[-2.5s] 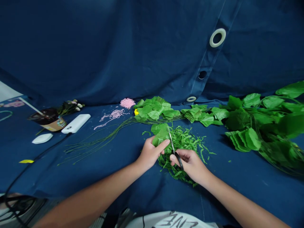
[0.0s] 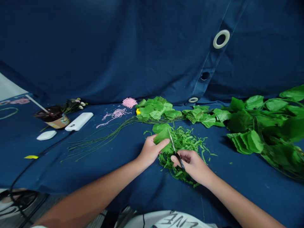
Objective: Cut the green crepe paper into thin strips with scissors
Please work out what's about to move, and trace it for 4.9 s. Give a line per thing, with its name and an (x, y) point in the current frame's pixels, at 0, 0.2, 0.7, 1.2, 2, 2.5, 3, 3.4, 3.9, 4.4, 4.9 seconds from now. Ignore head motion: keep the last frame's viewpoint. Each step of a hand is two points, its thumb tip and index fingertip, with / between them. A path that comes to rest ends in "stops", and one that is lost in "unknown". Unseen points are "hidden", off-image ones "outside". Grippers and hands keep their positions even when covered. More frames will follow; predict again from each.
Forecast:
right hand: (171, 160)/(179, 168) (171, 160)/(177, 168) (172, 160)/(180, 169) (172, 160)/(181, 168) (172, 159)/(178, 166) (171, 161)/(175, 166) (171, 161)/(175, 167) stops

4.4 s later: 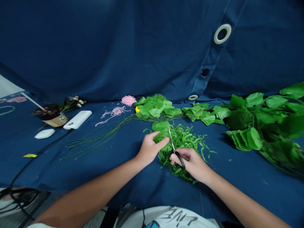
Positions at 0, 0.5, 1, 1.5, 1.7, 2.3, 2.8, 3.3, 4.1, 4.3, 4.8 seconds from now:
green crepe paper piece: (163, 137) (163, 137) (164, 138) (164, 138) (165, 139) (165, 138) (165, 139) (165, 142) (166, 144) stops

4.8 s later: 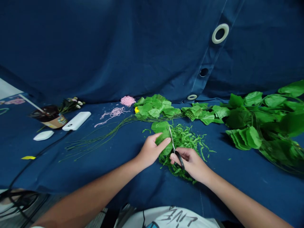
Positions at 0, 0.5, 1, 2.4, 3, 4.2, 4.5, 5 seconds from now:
green crepe paper piece: (165, 146) (166, 146) (166, 148) (166, 150) (166, 151) (166, 151) (166, 153) (163, 150)
left hand: (170, 140)/(170, 141) (171, 140)/(170, 142) (172, 141)/(170, 137) (169, 140)/(166, 148) (169, 139)/(168, 148) (170, 140)/(169, 148) (170, 141)/(170, 148) (168, 137)/(169, 144)
right hand: (170, 158)/(173, 164) (170, 157)/(173, 164) (171, 157)/(176, 164) (170, 157)/(175, 164) (170, 158)/(177, 165) (170, 157)/(173, 164) (173, 152)/(176, 161) (171, 158)/(173, 164)

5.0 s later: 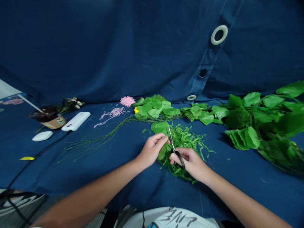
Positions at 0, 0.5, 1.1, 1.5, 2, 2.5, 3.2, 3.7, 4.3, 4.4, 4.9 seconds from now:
left hand: (168, 137)/(169, 145) (169, 140)/(170, 147) (168, 138)/(169, 144) (169, 140)/(170, 147) (169, 140)/(170, 147) (170, 140)/(170, 148) (170, 139)/(170, 147) (169, 139)/(169, 147) (168, 143)/(168, 150) stops

